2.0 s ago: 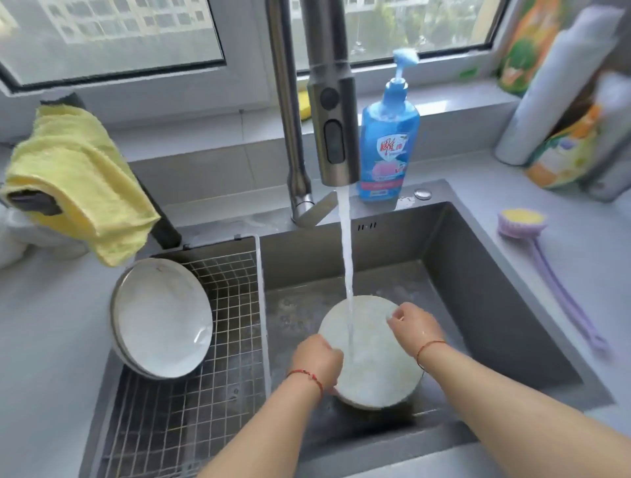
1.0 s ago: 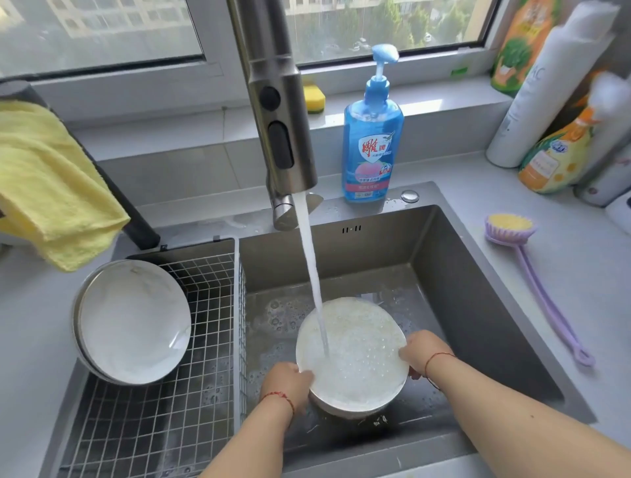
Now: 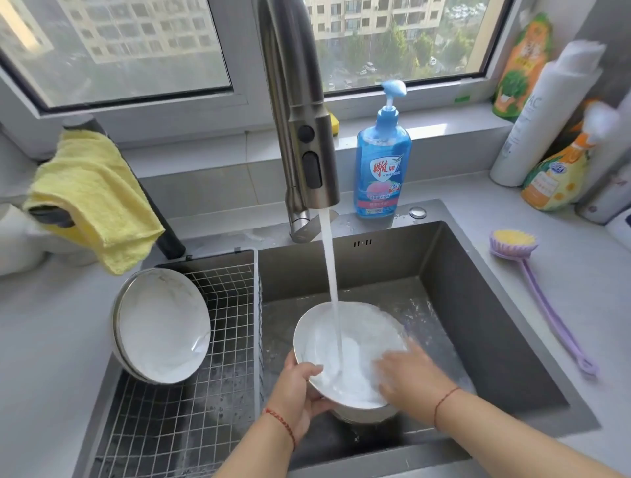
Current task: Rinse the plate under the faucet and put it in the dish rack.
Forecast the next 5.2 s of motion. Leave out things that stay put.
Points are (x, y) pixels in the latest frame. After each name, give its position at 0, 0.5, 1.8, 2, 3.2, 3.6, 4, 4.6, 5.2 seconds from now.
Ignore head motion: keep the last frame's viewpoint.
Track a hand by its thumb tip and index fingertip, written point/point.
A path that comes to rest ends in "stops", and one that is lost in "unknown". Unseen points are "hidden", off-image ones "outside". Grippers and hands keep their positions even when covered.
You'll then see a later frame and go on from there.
white gold-rimmed plate: (352, 355) (367, 348) (358, 344) (361, 349) (348, 313) (387, 335) (358, 359) (342, 311) (349, 340)
left hand: (322, 374)/(317, 346) (322, 340)/(333, 336) (308, 324)/(323, 334) (318, 307)/(341, 327) (288, 332)/(314, 332) (340, 347)/(360, 351) (333, 376)/(350, 382) (295, 342)/(303, 351) (300, 314)/(331, 330)
right hand: (378, 377)/(377, 365) (342, 335)/(341, 307) (379, 374)/(375, 382) (376, 367)/(388, 380) (378, 275)/(366, 280) (431, 303)/(406, 295) (377, 330)/(370, 330) (355, 273)/(351, 278) (305, 358)/(288, 333)

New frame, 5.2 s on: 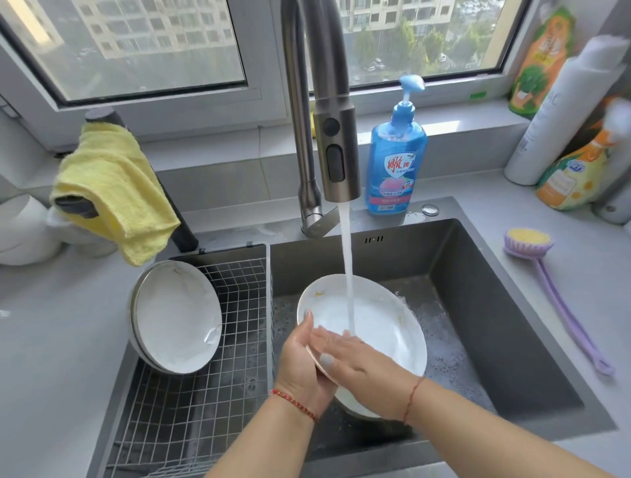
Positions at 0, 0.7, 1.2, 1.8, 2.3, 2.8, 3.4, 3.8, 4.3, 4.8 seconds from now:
white gold-rimmed plate: (362, 335) (347, 334) (327, 335) (314, 335) (290, 302) (203, 317) (183, 308) (185, 309) (183, 316) (183, 316)
white gold-rimmed plate: (363, 406) (363, 406) (363, 406) (363, 406) (363, 406) (363, 406) (363, 406) (363, 406) (363, 406) (366, 361)
left hand: (313, 309)/(343, 325) (302, 311)/(327, 316) (298, 321)/(303, 304) (293, 280)/(299, 290) (220, 281)/(248, 276) (115, 304)/(159, 300) (73, 302)/(116, 286) (80, 302)/(118, 288) (208, 299)/(210, 287) (323, 362)/(326, 367)
right hand: (319, 351)/(301, 327) (312, 361)/(301, 334) (357, 356)/(350, 340) (308, 369)/(301, 377) (283, 302)/(269, 322) (185, 296)/(190, 319) (145, 298)/(145, 324) (143, 298)/(144, 325) (229, 297)/(218, 317) (400, 336)/(404, 341)

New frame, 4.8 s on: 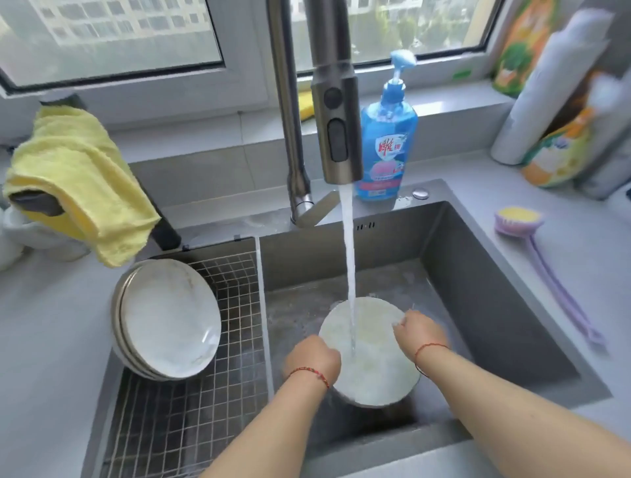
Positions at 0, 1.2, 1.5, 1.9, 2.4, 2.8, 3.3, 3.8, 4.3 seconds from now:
white gold-rimmed plate: (371, 351) (378, 344) (379, 321) (365, 312) (376, 333) (366, 322) (366, 329) (378, 329) (375, 330)
left hand: (323, 354)/(326, 359) (336, 367)/(339, 365) (349, 361)/(340, 319) (336, 341)/(320, 305) (336, 328)/(331, 312) (325, 320)/(320, 303) (327, 330)/(322, 308) (329, 295)/(340, 306) (309, 288)/(340, 304)
right hand: (398, 322)/(401, 326) (431, 333)/(439, 351) (426, 293)/(438, 303) (384, 365)/(381, 355) (359, 318)/(349, 296) (356, 368)/(333, 351) (374, 314)/(372, 286) (401, 361)/(397, 358) (359, 315)/(388, 320)

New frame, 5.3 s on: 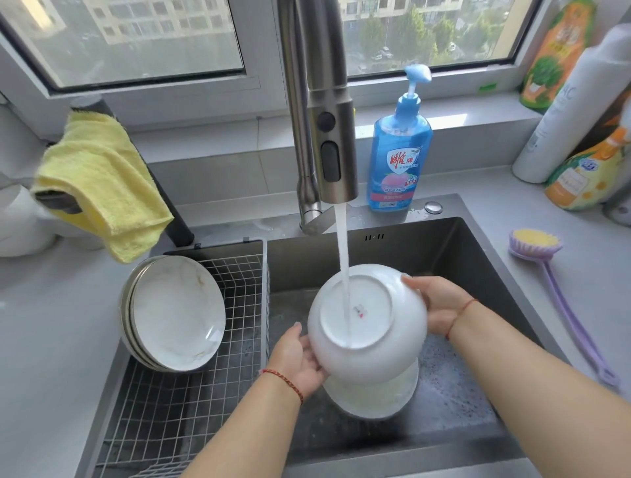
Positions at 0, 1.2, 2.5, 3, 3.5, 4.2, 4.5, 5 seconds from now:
white gold-rimmed plate: (367, 323) (342, 336) (359, 345) (313, 330) (309, 326) (214, 308) (192, 310) (181, 306)
left hand: (302, 324)/(329, 332) (314, 300)/(338, 323) (303, 312)/(321, 307) (277, 295)/(277, 287) (266, 281)/(280, 269) (114, 308)/(156, 275) (86, 297)/(128, 276) (70, 311)/(100, 282)
right hand: (399, 282)/(386, 288) (340, 350)/(355, 362) (316, 335)/(307, 302) (323, 392)/(318, 389) (301, 343)/(301, 363) (185, 293)/(212, 323) (165, 295)/(178, 322) (142, 298)/(144, 324)

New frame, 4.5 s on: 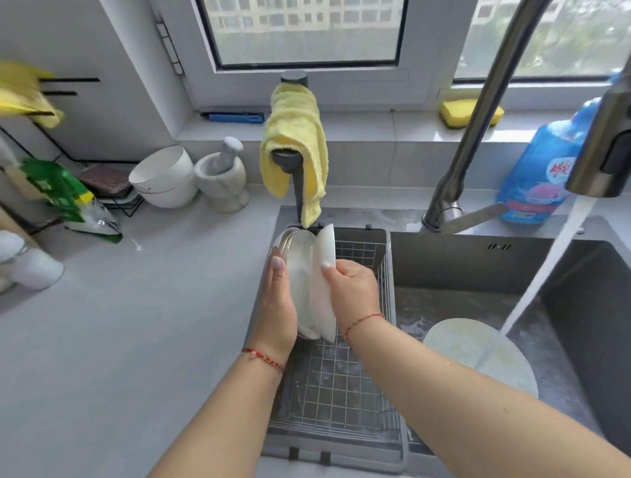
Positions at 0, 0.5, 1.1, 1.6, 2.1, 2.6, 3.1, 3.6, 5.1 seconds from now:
white gold-rimmed plate: (323, 283) (310, 277) (310, 280) (322, 287) stops
white gold-rimmed plate: (480, 365) (480, 365) (480, 365) (480, 365) (474, 376) (459, 378) (465, 374) (472, 354) (498, 342)
left hand: (282, 250)/(288, 239) (262, 260)/(269, 240) (262, 251)/(271, 241) (422, 261)/(427, 256) (451, 339)/(444, 337) (419, 367)/(416, 376) (426, 371)/(431, 385) (444, 372)/(440, 348) (464, 313)/(473, 316)
right hand: (322, 263)/(337, 290) (294, 262)/(304, 286) (283, 259)/(295, 285) (419, 285)/(420, 307) (519, 354)/(515, 359) (533, 397)/(530, 402) (549, 398)/(546, 412) (551, 359)/(546, 366) (490, 370)/(461, 339)

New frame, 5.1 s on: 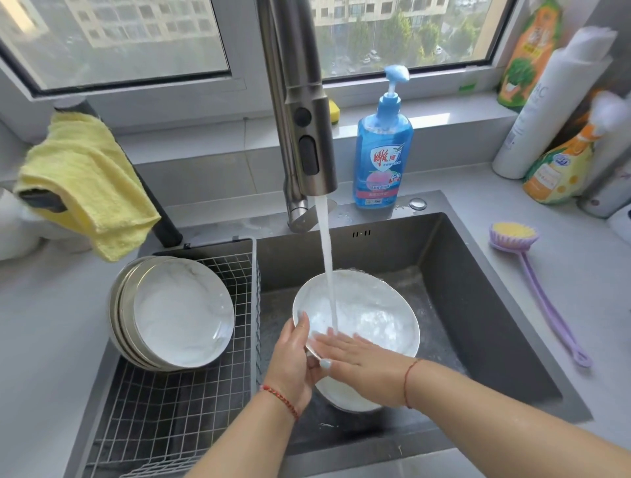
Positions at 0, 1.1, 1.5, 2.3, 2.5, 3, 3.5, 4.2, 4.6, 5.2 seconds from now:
white gold-rimmed plate: (356, 325) (369, 336) (343, 333) (364, 342) (342, 334) (332, 315) (387, 333) (336, 339) (343, 326) (325, 325)
left hand: (305, 310)/(320, 309) (310, 313)/(329, 308) (298, 313)/(308, 314) (307, 285)/(333, 309) (284, 300)/(321, 316) (281, 323)/(308, 333) (320, 345)/(345, 360) (303, 306)/(329, 324) (287, 296)/(296, 288) (277, 297)/(280, 284)
right hand: (322, 360)/(307, 335) (319, 324)/(312, 296) (368, 363)/(364, 359) (352, 332)/(379, 340) (330, 314)/(337, 321) (349, 275)/(343, 281) (426, 305)/(404, 293) (339, 349)/(362, 357) (302, 346)/(285, 326) (349, 357)/(336, 345)

